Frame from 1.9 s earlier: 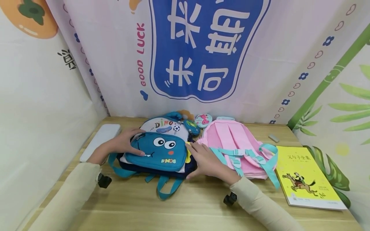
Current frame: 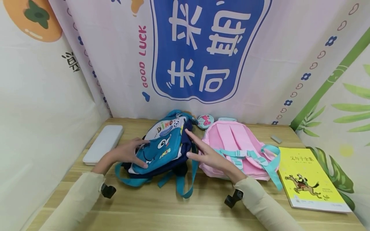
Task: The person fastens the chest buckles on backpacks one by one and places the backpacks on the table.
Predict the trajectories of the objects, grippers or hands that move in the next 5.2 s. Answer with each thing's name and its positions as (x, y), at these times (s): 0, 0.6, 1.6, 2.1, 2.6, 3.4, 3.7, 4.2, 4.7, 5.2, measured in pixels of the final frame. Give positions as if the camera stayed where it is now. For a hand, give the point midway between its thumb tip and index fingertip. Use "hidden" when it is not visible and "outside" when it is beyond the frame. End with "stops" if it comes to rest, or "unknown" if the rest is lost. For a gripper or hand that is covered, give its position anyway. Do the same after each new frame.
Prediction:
blue dinosaur backpack: (165, 146) (169, 145) (177, 142) (179, 139) (173, 138) (169, 139) (167, 139) (163, 137) (158, 136) (155, 137)
left hand: (144, 153) (148, 152) (163, 153) (168, 152) (147, 121) (147, 118) (144, 120) (138, 121) (130, 122) (126, 124)
right hand: (181, 141) (172, 134) (163, 124) (161, 117) (152, 119) unknown

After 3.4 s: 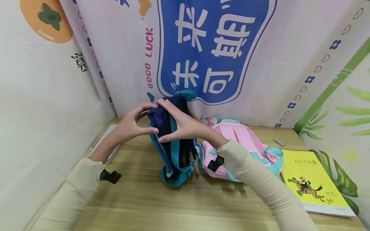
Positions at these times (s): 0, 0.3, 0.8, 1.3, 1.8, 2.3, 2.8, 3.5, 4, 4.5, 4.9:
blue dinosaur backpack: (173, 138) (171, 138) (167, 136) (163, 135) (160, 137) (164, 146) (164, 148) (165, 147) stops
left hand: (153, 118) (150, 119) (144, 120) (136, 121) (132, 124) (133, 138) (129, 145) (131, 150) (133, 151) (134, 152) (136, 143)

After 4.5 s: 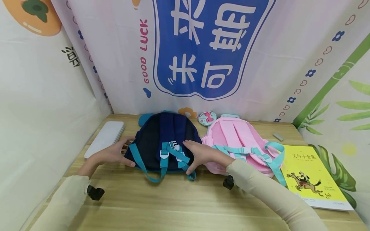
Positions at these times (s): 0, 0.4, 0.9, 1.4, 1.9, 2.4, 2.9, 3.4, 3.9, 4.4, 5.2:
left hand: (130, 150) (132, 141) (158, 133) (171, 139) (171, 144) (163, 145) (157, 146) (159, 149) (159, 148) (157, 147) (157, 143)

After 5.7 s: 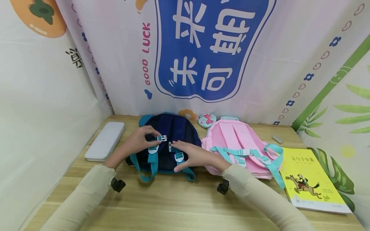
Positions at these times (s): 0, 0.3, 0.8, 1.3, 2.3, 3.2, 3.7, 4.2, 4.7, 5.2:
right hand: (168, 156) (163, 155) (162, 153) (162, 153) (165, 149) (170, 143) stops

